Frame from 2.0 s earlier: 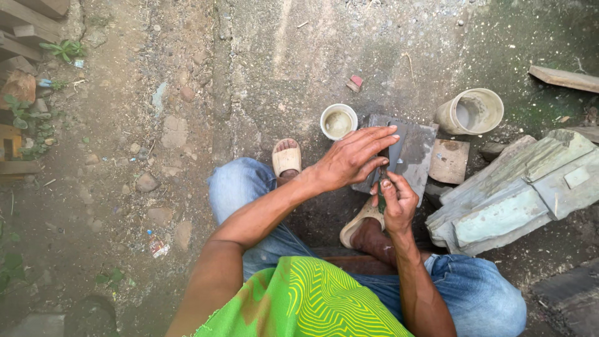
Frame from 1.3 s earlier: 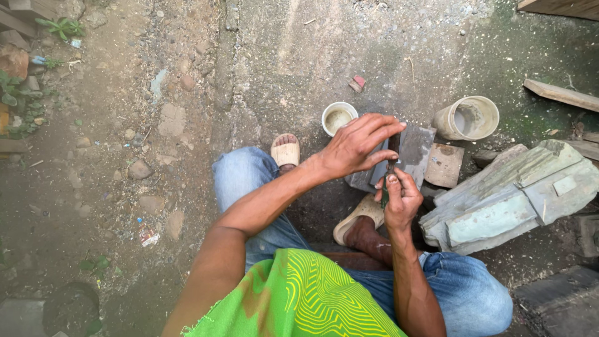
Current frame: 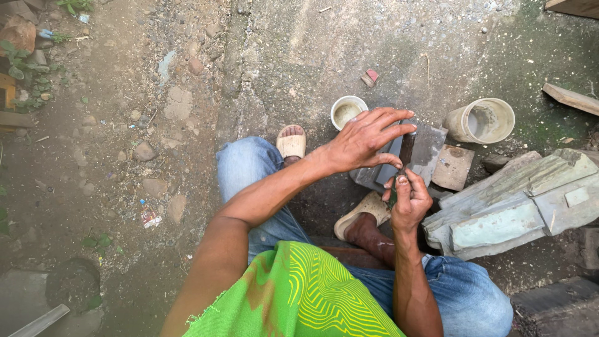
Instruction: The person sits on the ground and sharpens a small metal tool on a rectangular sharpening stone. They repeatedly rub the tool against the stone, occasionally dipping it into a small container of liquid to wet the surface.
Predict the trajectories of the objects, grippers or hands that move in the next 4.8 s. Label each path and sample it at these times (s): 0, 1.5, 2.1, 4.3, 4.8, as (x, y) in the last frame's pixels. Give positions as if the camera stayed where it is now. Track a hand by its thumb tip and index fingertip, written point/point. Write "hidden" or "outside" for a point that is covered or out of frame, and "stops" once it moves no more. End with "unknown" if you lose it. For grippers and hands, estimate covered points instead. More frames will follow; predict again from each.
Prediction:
metal chisel with green handle: (402, 168) (396, 171) (394, 172) (439, 199) hidden
left hand: (400, 166)/(411, 128) (400, 162)/(413, 130) (398, 162)/(413, 134) (391, 164)/(385, 163) unknown
right hand: (401, 178)/(399, 168) (397, 180)/(393, 170) (396, 180)/(392, 171) (457, 192)/(442, 191) unknown

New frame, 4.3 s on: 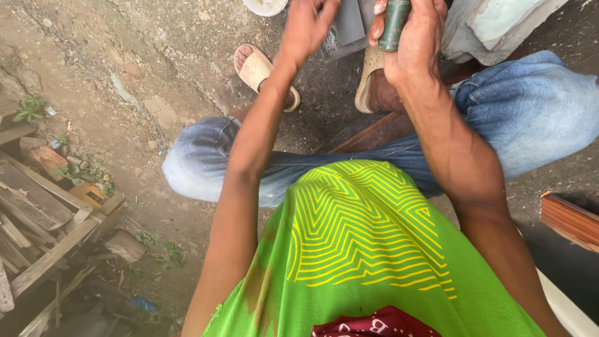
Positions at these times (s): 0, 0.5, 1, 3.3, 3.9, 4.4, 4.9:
metal chisel with green handle: (397, 15) hidden hidden (352, 3) (348, 4) (351, 56) (352, 68)

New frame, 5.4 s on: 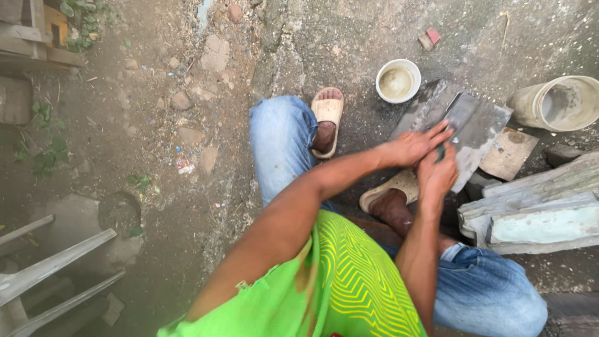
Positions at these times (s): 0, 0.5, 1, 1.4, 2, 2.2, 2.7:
metal chisel with green handle: (443, 146) (439, 148) (420, 173) (443, 148) (452, 139) (423, 170) (447, 139)
left hand: (427, 155)/(449, 130) (429, 151)/(445, 132) (404, 176)/(426, 155) (424, 148)/(446, 129) (432, 143)/(441, 132) (405, 174)/(427, 153) (429, 144)/(441, 132)
right hand: (434, 151)/(446, 143) (436, 150)/(446, 140) (416, 176)/(426, 168) (441, 149)/(448, 141) (449, 136)/(452, 132) (418, 175)/(427, 165) (444, 140)/(448, 135)

